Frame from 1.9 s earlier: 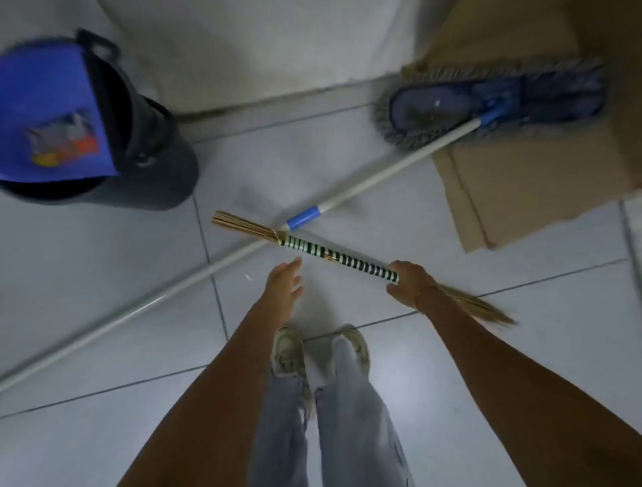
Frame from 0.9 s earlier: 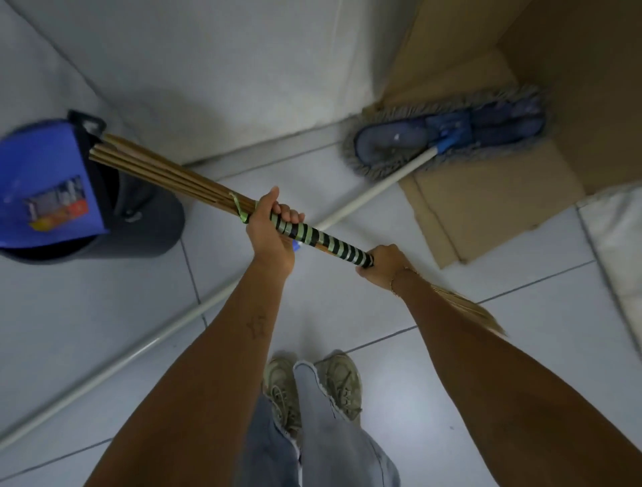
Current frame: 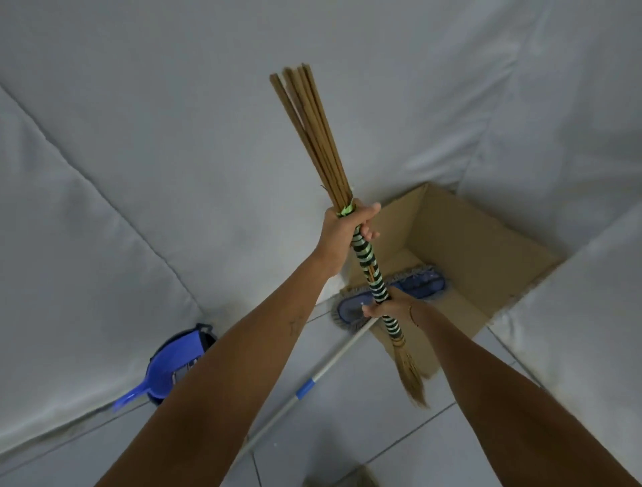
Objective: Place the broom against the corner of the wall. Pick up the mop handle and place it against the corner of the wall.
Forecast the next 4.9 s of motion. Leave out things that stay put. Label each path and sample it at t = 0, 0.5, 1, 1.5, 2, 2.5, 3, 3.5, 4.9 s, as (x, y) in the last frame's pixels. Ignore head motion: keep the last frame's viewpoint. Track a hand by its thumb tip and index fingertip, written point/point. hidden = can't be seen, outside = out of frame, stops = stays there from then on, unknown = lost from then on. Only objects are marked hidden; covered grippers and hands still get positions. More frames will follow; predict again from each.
straw broom with green and black striped wrap: (370, 269) (501, 258) (534, 218) (501, 183) (470, 170) (432, 186) (425, 197) (428, 199) (427, 203)
left hand: (378, 212)/(363, 226) (565, 185)/(552, 204) (590, 148)/(591, 161) (530, 117)/(527, 129) (494, 117)/(492, 125) (449, 146)/(448, 151) (441, 161)/(440, 163) (444, 171)/(431, 170) (325, 401)/(297, 401)
right hand: (365, 310)/(368, 316) (482, 278)/(489, 284) (517, 240)/(523, 242) (493, 200)/(497, 199) (463, 179)/(468, 180) (429, 195)/(431, 196) (421, 205)/(422, 206) (428, 202)/(427, 207) (345, 348)/(333, 341)

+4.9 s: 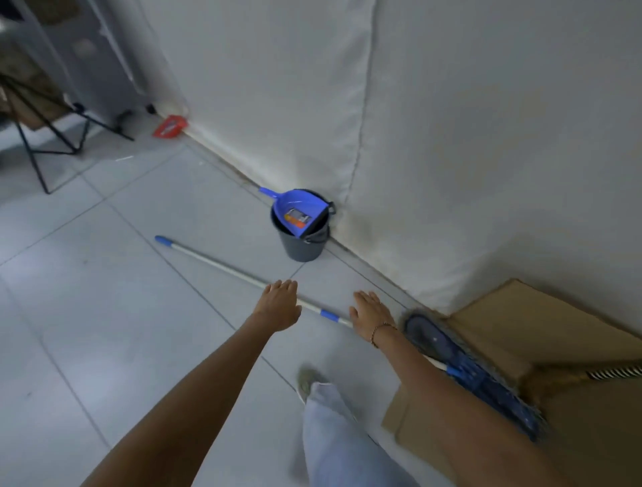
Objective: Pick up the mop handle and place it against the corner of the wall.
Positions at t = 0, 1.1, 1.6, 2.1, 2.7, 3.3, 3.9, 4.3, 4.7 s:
blue flat mop with white handle: (329, 315) (330, 312) (332, 294) (334, 231) (444, 247) (604, 301) outside outside outside
left hand: (300, 303)/(293, 283) (271, 288)/(270, 292) (271, 259)/(268, 259) (303, 170)/(296, 174) (513, 144)/(468, 145) outside outside outside outside
right hand: (353, 306)/(357, 295) (306, 312)/(311, 305) (313, 297)/(318, 300) (345, 251)/(350, 252) (443, 261)/(449, 268) (568, 296)/(562, 302) (633, 260)/(635, 280) outside outside

